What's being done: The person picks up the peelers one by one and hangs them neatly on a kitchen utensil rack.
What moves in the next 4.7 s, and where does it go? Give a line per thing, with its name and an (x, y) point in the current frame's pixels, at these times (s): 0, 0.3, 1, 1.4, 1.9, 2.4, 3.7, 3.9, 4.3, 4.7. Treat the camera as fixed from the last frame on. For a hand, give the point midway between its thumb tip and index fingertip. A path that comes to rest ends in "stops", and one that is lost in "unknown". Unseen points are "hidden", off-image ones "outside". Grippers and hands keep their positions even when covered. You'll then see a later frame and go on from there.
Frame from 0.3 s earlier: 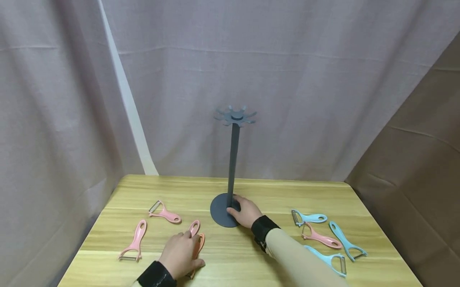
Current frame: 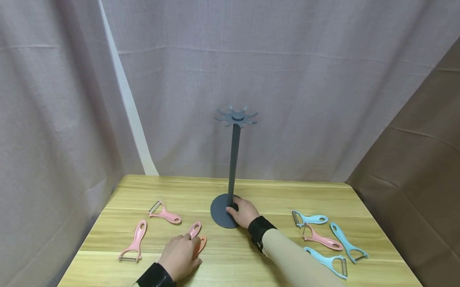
gray utensil rack: (234, 167) (234, 167) (240, 174) stops
orange peeler: (201, 246) (202, 246) (202, 247) (200, 246) (200, 245) (200, 222) (200, 209) (200, 202) (206, 175) (221, 151)
left hand: (207, 252) (206, 251) (207, 249) (202, 252) (202, 250) (207, 228) (208, 211) (208, 203) (216, 177) (229, 153)
right hand: (236, 203) (235, 202) (239, 208) (241, 214) stops

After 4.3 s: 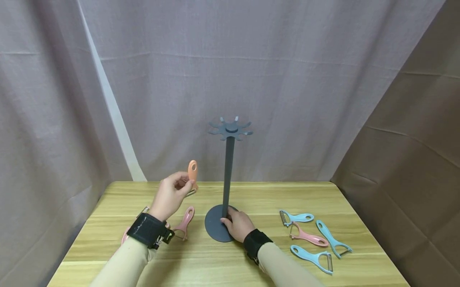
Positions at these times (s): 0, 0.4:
orange peeler: (193, 177) (206, 152)
left hand: (202, 179) (215, 155)

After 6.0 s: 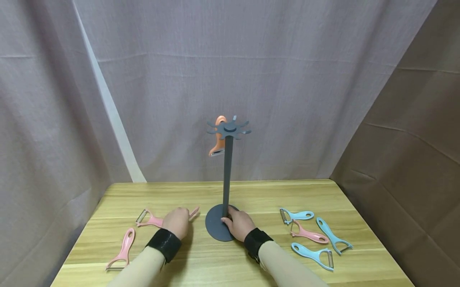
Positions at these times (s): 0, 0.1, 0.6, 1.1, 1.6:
pink peeler: (192, 214) (191, 210) (190, 193) (189, 169) (195, 152)
left hand: (194, 219) (194, 216) (197, 199) (198, 175) (205, 159)

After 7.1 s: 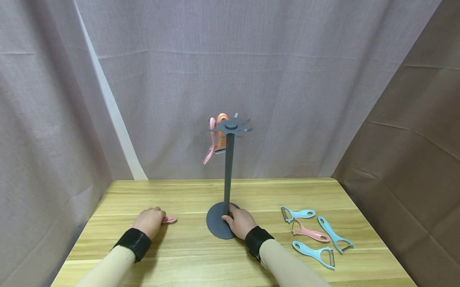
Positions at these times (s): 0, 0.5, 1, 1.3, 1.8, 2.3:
pink peeler: (165, 220) (167, 217) (171, 202) (174, 189) (180, 159) (194, 145)
left hand: (170, 218) (172, 218) (177, 205) (182, 192) (190, 164) (203, 152)

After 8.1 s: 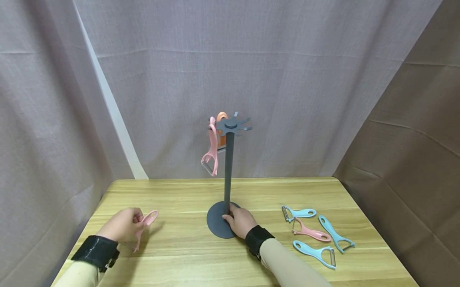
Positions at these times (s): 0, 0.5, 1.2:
pink peeler: (142, 227) (173, 193) (205, 162)
left hand: (153, 223) (184, 191) (210, 158)

